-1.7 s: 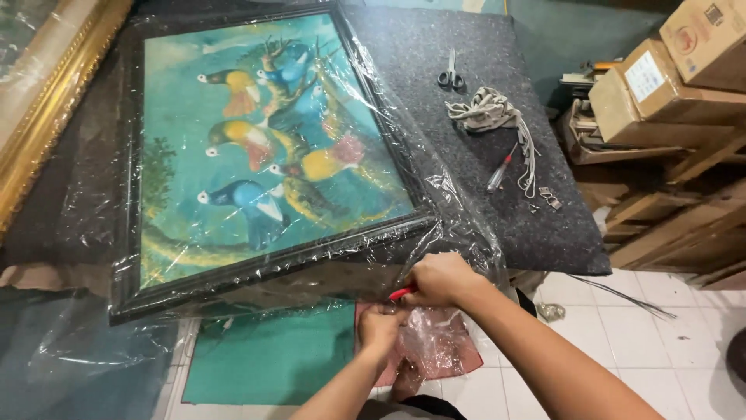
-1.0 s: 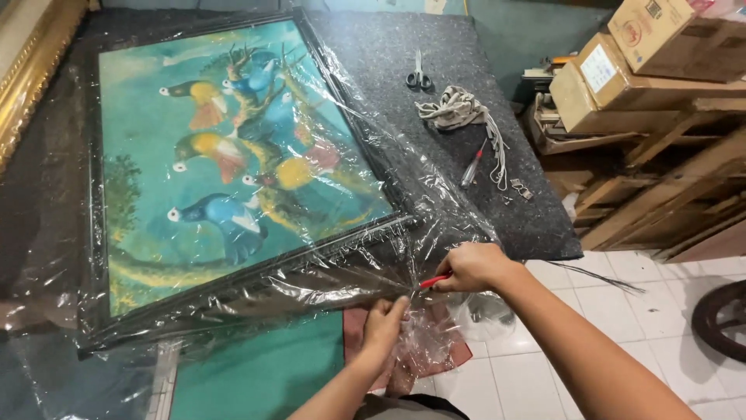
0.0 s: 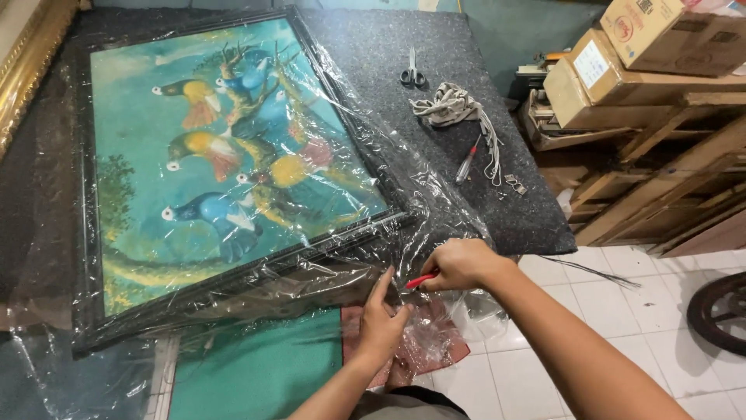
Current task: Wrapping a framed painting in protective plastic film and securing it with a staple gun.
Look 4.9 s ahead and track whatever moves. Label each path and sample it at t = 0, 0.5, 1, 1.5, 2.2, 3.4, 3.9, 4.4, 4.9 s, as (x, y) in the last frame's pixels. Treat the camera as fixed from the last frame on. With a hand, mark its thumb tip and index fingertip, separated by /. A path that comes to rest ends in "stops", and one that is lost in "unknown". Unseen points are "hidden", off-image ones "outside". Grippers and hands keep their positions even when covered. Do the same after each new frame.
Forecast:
red utility knife: (421, 280) (491, 245) (490, 249) (505, 245) (489, 248) (498, 260) (497, 253) (494, 256) (489, 204)
left hand: (409, 308)/(392, 266) (395, 307)/(394, 279) (448, 291)/(433, 262) (462, 261)/(457, 256) (460, 266)/(466, 227) (467, 267)/(472, 231) (466, 272)/(474, 229) (471, 274)/(481, 229) (471, 298)/(476, 285)
right hand: (421, 288)/(428, 284) (488, 250)/(491, 250) (482, 265)/(489, 257) (495, 256)/(503, 257) (486, 255)/(496, 258) (500, 262)/(513, 276) (497, 253)/(516, 267) (494, 258)/(513, 266) (493, 213)/(496, 209)

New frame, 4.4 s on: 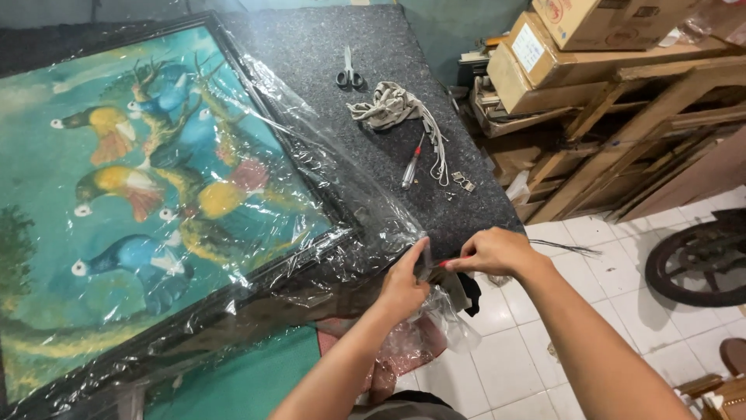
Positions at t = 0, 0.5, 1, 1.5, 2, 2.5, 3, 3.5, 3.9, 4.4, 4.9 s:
black-framed bird painting: (146, 198) (146, 198) (146, 183) (125, 192) (120, 182) (79, 191) outside (41, 143) stops
clear plastic film sheet: (167, 215) (164, 210) (148, 193) (127, 201) (144, 184) (143, 184) (84, 191) (152, 174) (149, 163) (152, 163) (145, 153)
red utility knife: (448, 264) (438, 207) (424, 201) stops
left hand: (423, 289)/(429, 239) (427, 313)/(432, 297) (190, 325)/(154, 347) (112, 349)/(80, 391) outside outside (23, 329)/(17, 299) (177, 244)/(165, 230) (191, 272)/(168, 248) outside outside
right hand: (445, 269)/(466, 272) (441, 219)/(445, 213) (339, 171)/(339, 163) (291, 171)/(294, 170) (275, 199)/(302, 189) (157, 278)/(191, 285) (163, 304)/(165, 305) (403, 143)/(413, 153) (398, 153)/(412, 144) (395, 132)/(394, 138) (401, 77)/(404, 78)

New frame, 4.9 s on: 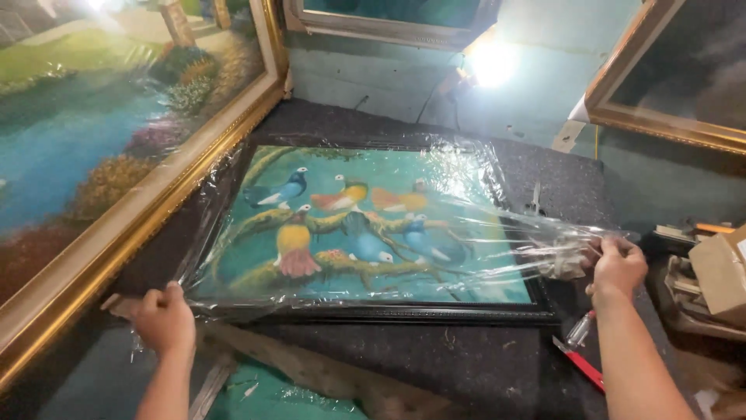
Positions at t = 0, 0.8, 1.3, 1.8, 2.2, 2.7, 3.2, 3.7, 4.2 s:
clear plastic film sheet: (379, 219) (364, 227) (399, 222) (399, 215) (389, 229) stops
red utility knife: (583, 365) (583, 365) (583, 365) (583, 365) (583, 365) (583, 365) (583, 365) (589, 380) outside
left hand: (170, 286)/(174, 307) (182, 297)/(185, 311) (214, 279)/(203, 290) (216, 260)/(215, 276) (227, 253)/(212, 243) (250, 268)/(210, 256) (283, 292)/(269, 256) (393, 366)/(396, 316) (415, 374)/(418, 327)
right hand: (608, 239)/(611, 240) (559, 281)/(566, 301) (594, 292)/(601, 315) (641, 316)/(634, 322) (641, 341)/(704, 348) (549, 319)/(589, 310) (489, 327)/(517, 302) (594, 401)/(630, 387) outside

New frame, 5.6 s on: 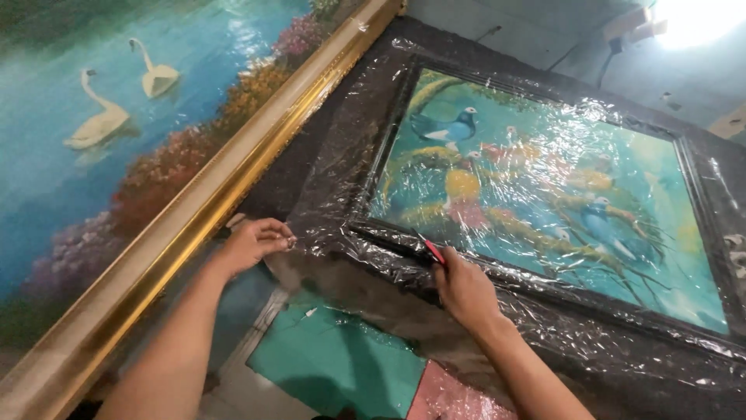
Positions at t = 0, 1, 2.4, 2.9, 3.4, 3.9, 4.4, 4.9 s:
clear plastic film sheet: (530, 196) (519, 194) (569, 217) (575, 220) (575, 214) (573, 213) (575, 218) (567, 208)
red utility knife: (434, 251) (294, 237) (474, 303) (424, 291) (505, 306) (470, 312) (468, 304) (525, 318)
left hand: (287, 244)/(288, 233) (281, 250)/(297, 224) (409, 305)/(392, 289) (408, 308)/(414, 277) (399, 308)/(409, 270) (410, 312)/(414, 280) (399, 320)/(413, 273) (442, 327)/(427, 308)
right hand: (436, 269)/(441, 265) (296, 246)/(312, 243) (472, 316)/(473, 312) (434, 311)/(440, 302) (514, 324)/(524, 319) (471, 326)/(473, 320) (467, 314)/(475, 311) (534, 329)/(526, 335)

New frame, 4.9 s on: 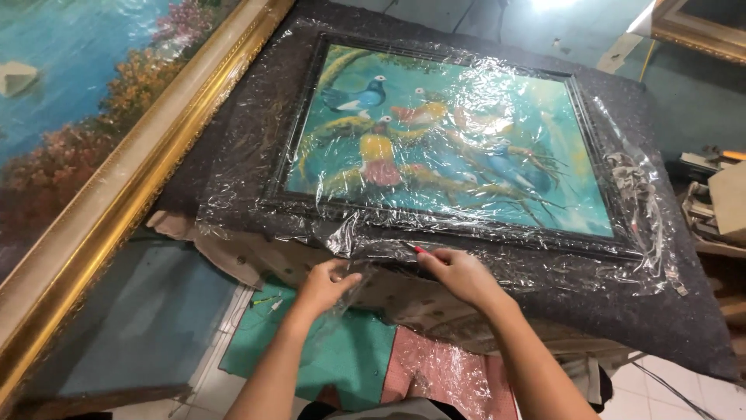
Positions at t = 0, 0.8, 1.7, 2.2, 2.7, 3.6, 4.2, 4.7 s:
red utility knife: (421, 251) (369, 257) (481, 244) (481, 248) (435, 269) (519, 285) (519, 290) (499, 289)
left hand: (360, 276)/(349, 264) (355, 276)/(357, 243) (406, 292)/(394, 294) (410, 291)/(410, 269) (408, 286)/(419, 246) (455, 289)/(440, 292) (455, 294)/(457, 271) (456, 297)/(459, 257)
right hand: (417, 254)/(420, 263) (365, 262)/(376, 264) (465, 248)/(469, 249) (465, 252)/(465, 254) (428, 268)/(436, 274) (504, 289)/(506, 295) (508, 298)/(511, 303) (505, 303)/(516, 301)

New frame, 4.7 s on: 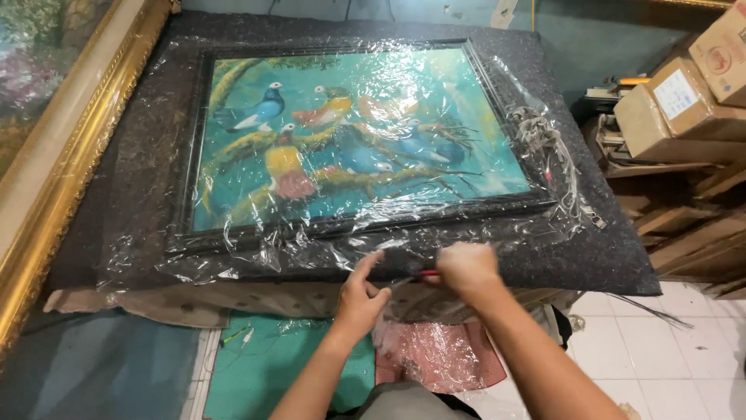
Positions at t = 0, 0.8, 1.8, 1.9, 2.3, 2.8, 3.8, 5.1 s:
black-framed bird painting: (352, 131) (352, 131) (352, 131) (352, 131) (366, 127) (369, 131) (345, 159) (346, 160)
clear plastic film sheet: (352, 141) (341, 150) (341, 150) (341, 150) (352, 142) (354, 142) (343, 164) (343, 170)
red utility knife: (429, 273) (552, 245) (588, 186) hidden hidden hidden (606, 201) hidden
left hand: (387, 293)/(383, 253) (426, 274)/(419, 273) (485, 220)/(471, 191) (468, 220)/(454, 211) (423, 209)/(412, 219) (402, 201)/(394, 211) (252, 199)/(244, 212) (296, 259)/(273, 271)
right hand: (439, 284)/(449, 278) (543, 250)/(541, 253) (594, 173)/(598, 174) (590, 158)/(588, 157) (518, 142)/(536, 151) (523, 143)/(539, 162) (417, 260)/(427, 283) (481, 126)/(496, 117)

